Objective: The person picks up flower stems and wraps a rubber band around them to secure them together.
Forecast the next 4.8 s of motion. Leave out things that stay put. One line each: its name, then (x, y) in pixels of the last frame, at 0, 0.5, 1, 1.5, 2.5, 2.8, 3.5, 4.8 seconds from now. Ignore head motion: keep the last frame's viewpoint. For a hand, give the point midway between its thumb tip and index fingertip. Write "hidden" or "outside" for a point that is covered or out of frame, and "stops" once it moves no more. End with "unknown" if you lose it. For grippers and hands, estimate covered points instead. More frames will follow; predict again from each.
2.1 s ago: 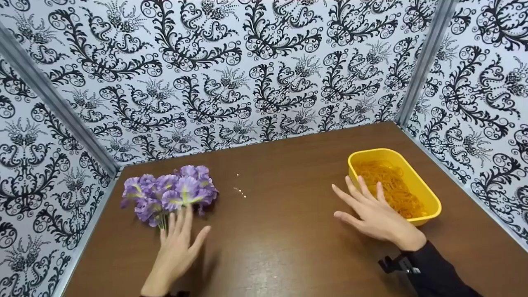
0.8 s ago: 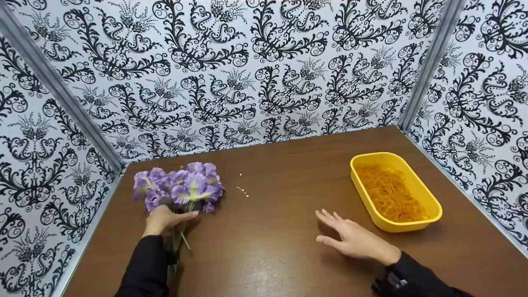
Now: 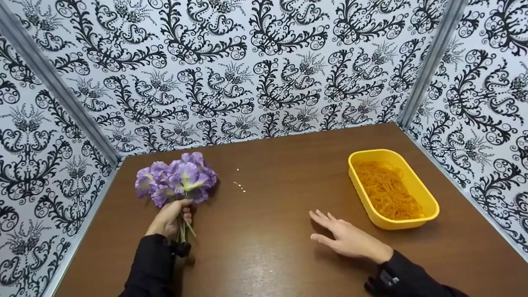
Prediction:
bunch of purple artificial flowers: (177, 186) (177, 185) (180, 183) (197, 180) (216, 187) stops
left hand: (193, 205) (192, 197) (198, 195) (219, 191) (243, 199) (248, 200) (255, 201) (246, 190)
right hand: (314, 228) (312, 228) (305, 230) (286, 226) (272, 239) (275, 237) (282, 236) (282, 239)

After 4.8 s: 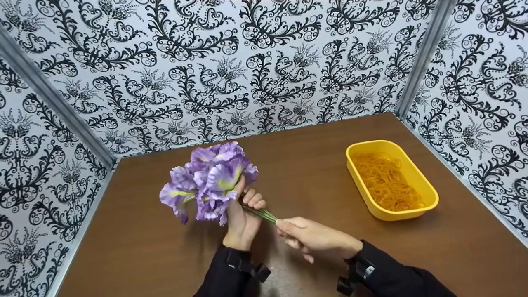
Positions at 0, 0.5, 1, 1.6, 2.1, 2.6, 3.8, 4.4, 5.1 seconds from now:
bunch of purple artificial flowers: (216, 188) (217, 190) (213, 189) (209, 189) (204, 188) (199, 188) (198, 189) (198, 189) (185, 186)
left hand: (244, 188) (242, 195) (239, 194) (235, 195) (231, 194) (225, 192) (225, 192) (225, 193) (210, 180)
right hand: (282, 235) (279, 240) (278, 240) (307, 207) (361, 173) (370, 185) (376, 164) (370, 164) (315, 181)

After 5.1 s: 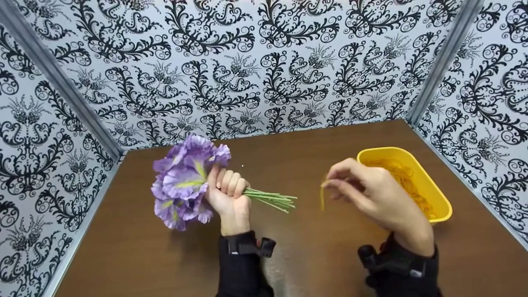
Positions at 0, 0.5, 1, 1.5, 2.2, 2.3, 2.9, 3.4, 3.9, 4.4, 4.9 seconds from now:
bunch of purple artificial flowers: (195, 182) (200, 182) (219, 176) (233, 178) (222, 178) (222, 178) (232, 177) (230, 177) (210, 183) (180, 193) (182, 186)
yellow-orange rubber band: (323, 196) (295, 194) (285, 198) (287, 205) (282, 215) (282, 215) (289, 216) (284, 217) (275, 213) (266, 207) (272, 208)
left hand: (220, 178) (226, 177) (244, 177) (258, 186) (246, 184) (246, 184) (256, 186) (254, 185) (236, 185) (213, 187) (220, 184)
right hand: (331, 186) (302, 191) (290, 195) (288, 194) (290, 219) (292, 221) (286, 208) (282, 213) (273, 227) (274, 247) (279, 222)

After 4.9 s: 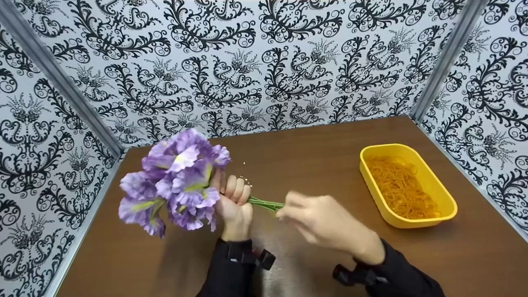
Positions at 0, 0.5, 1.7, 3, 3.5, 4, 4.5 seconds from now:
bunch of purple artificial flowers: (183, 185) (214, 178) (191, 191) (188, 184) (209, 180) (200, 188) (181, 192)
yellow-orange rubber band: (274, 207) (290, 208) (272, 209) (276, 207) (285, 212) (278, 213) (260, 205)
left hand: (222, 183) (244, 185) (222, 189) (226, 186) (238, 187) (230, 188) (209, 188)
right hand: (281, 221) (294, 189) (266, 230) (292, 204) (290, 194) (272, 215) (257, 236)

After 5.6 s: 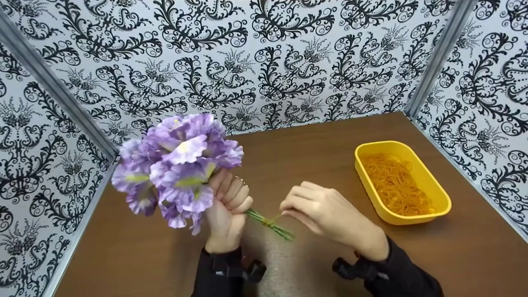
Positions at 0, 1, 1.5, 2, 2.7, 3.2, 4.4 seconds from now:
bunch of purple artificial flowers: (186, 174) (157, 200) (142, 204) (144, 196) (153, 192) (161, 188) (187, 186)
yellow-orange rubber band: (268, 222) (245, 207) (234, 205) (245, 210) (248, 208) (251, 211) (267, 218)
left hand: (224, 187) (189, 193) (175, 195) (188, 194) (188, 192) (193, 189) (216, 188)
right hand: (282, 213) (249, 229) (247, 233) (260, 230) (281, 212) (283, 213) (274, 210)

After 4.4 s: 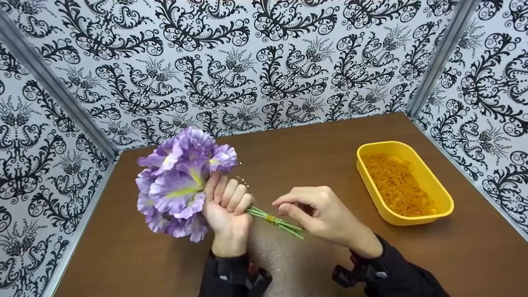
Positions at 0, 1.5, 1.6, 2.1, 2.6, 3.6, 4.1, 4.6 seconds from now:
bunch of purple artificial flowers: (190, 186) (207, 176) (207, 176) (207, 171) (233, 138) (288, 147) (275, 155) (283, 174)
left hand: (218, 188) (234, 184) (234, 184) (237, 180) (274, 173) (293, 191) (288, 203) (291, 220)
right hand: (278, 211) (277, 233) (279, 233) (273, 229) (280, 208) (295, 216) (293, 220) (299, 235)

